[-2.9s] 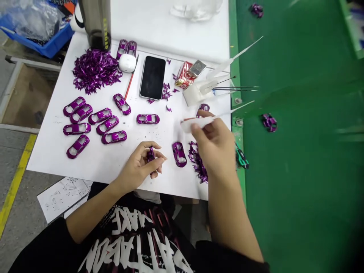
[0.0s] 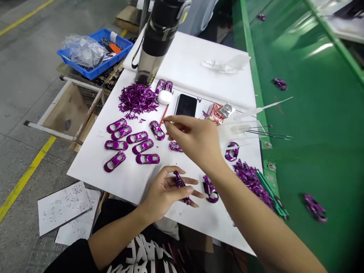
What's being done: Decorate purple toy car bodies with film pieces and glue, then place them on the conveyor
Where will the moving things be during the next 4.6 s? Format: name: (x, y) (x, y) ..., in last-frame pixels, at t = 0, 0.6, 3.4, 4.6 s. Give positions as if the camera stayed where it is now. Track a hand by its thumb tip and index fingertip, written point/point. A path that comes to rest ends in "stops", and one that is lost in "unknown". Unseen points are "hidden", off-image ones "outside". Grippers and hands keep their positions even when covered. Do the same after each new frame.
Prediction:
purple toy car body: (181, 187) (173, 196) (175, 203) hidden
purple toy car body: (315, 207) (315, 207) hidden (325, 241)
small purple film piece: (165, 120) (211, 198) hidden hidden
left hand: (197, 189)/(184, 175) (212, 209)/(203, 191) (195, 203)/(204, 198) (244, 228)/(245, 212)
right hand: (167, 124)/(161, 124) (216, 202)/(207, 195) outside (341, 262)/(339, 266)

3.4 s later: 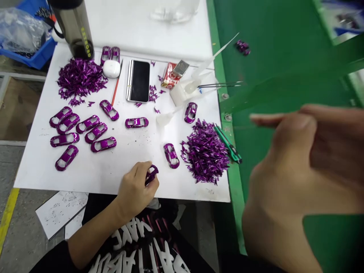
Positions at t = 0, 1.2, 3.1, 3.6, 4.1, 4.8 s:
purple toy car body: (150, 175) outside stops
purple toy car body: hidden (267, 168) (146, 164) (146, 163) (148, 165) (150, 170)
white glue bottle with long nozzle: (164, 120) (164, 120) hidden (202, 207) (202, 125) (171, 123)
left hand: (150, 172)/(154, 166) (181, 183)/(187, 167) (163, 175)/(152, 147) (163, 172)/(153, 148) (161, 170)/(155, 153) (163, 175)/(154, 159)
right hand: (282, 109)/(273, 103) (273, 181)/(273, 185) unknown

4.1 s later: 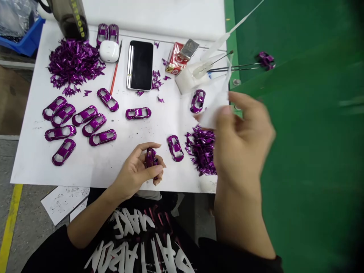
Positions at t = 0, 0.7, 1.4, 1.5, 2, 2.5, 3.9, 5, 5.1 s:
purple toy car body: (151, 159) (153, 166) (156, 166) (156, 165) (151, 165) (152, 172) (130, 201) (135, 156) (135, 156)
white glue bottle with long nozzle: (212, 115) (176, 113) (176, 113) (176, 113) (176, 113) (176, 113) (176, 113) hidden hidden
small purple film piece: hidden (196, 132) (163, 156) (161, 158) hidden hidden hidden hidden hidden
left hand: (166, 166)/(160, 147) (168, 171)/(159, 153) (154, 153)/(160, 151) (153, 154)/(159, 151) (157, 156)/(158, 152) (151, 157)/(158, 153) (147, 217)/(144, 214) (154, 167)/(143, 142) (153, 166)/(142, 142)
right hand: (211, 113)/(209, 102) (195, 134)/(188, 135) (171, 158)/(164, 160) (169, 161)/(161, 163) (165, 166)/(156, 161) (152, 170)/(149, 156) (132, 196)/(127, 192) unknown

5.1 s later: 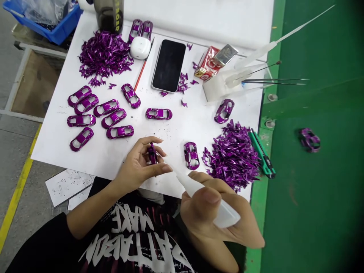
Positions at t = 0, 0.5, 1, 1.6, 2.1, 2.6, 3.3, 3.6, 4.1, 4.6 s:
purple toy car body: (152, 155) (152, 155) (150, 152) (149, 162) (147, 160) (161, 168) (162, 163) (161, 165) (159, 164) (162, 164)
white glue bottle with long nozzle: hidden (215, 198) (234, 134) (209, 120) (193, 111) stops
small purple film piece: hidden hidden hidden hidden (161, 138) (177, 161) (172, 164) (170, 161) stops
left hand: (172, 168)/(162, 142) (172, 165)/(162, 143) (166, 159)/(161, 142) (163, 166)/(161, 151) (159, 160)/(158, 146) (176, 178)/(173, 158) (175, 174)/(170, 152) (174, 176)/(171, 153) (170, 170)/(167, 151) (171, 173)/(169, 152)

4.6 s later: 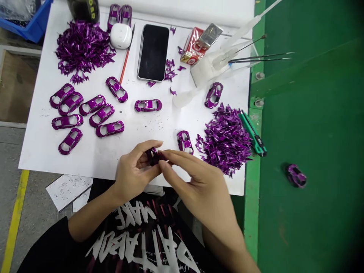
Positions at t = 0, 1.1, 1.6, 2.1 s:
purple toy car body: (155, 157) (155, 167) (155, 164) (161, 162)
thin dark applicator stick: (250, 44) (250, 44) (219, 99) (186, 157)
left hand: (165, 164)/(161, 143) (163, 176)/(159, 132) (163, 164)/(161, 152) (157, 162)/(167, 154)
right hand: (167, 161)/(159, 157) (160, 168)/(149, 151) (263, 35)/(267, 26) (215, 149)/(227, 138)

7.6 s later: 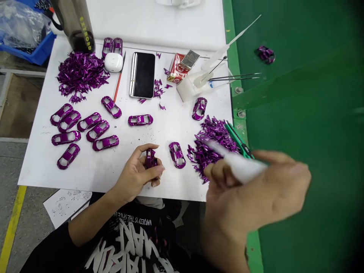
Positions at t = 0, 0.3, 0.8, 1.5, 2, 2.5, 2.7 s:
purple toy car body: (151, 161) (152, 169) (155, 169) (154, 168) (138, 189) (137, 199) (138, 196)
white glue bottle with long nozzle: (246, 168) (189, 121) stops
small purple film piece: hidden hidden (195, 151) (160, 161) hidden hidden hidden
left hand: (166, 167)/(157, 148) (163, 166)/(155, 154) (160, 163)/(158, 154) (156, 158)/(158, 156) (144, 207)/(135, 173) (149, 216)/(142, 211) (149, 216)/(141, 204)
right hand: (267, 143)/(242, 141) (189, 127)/(195, 119) (193, 156)/(192, 157) (169, 170)/(156, 164) (141, 191)/(135, 176) (138, 200)/(136, 197) (140, 197)/(138, 189)

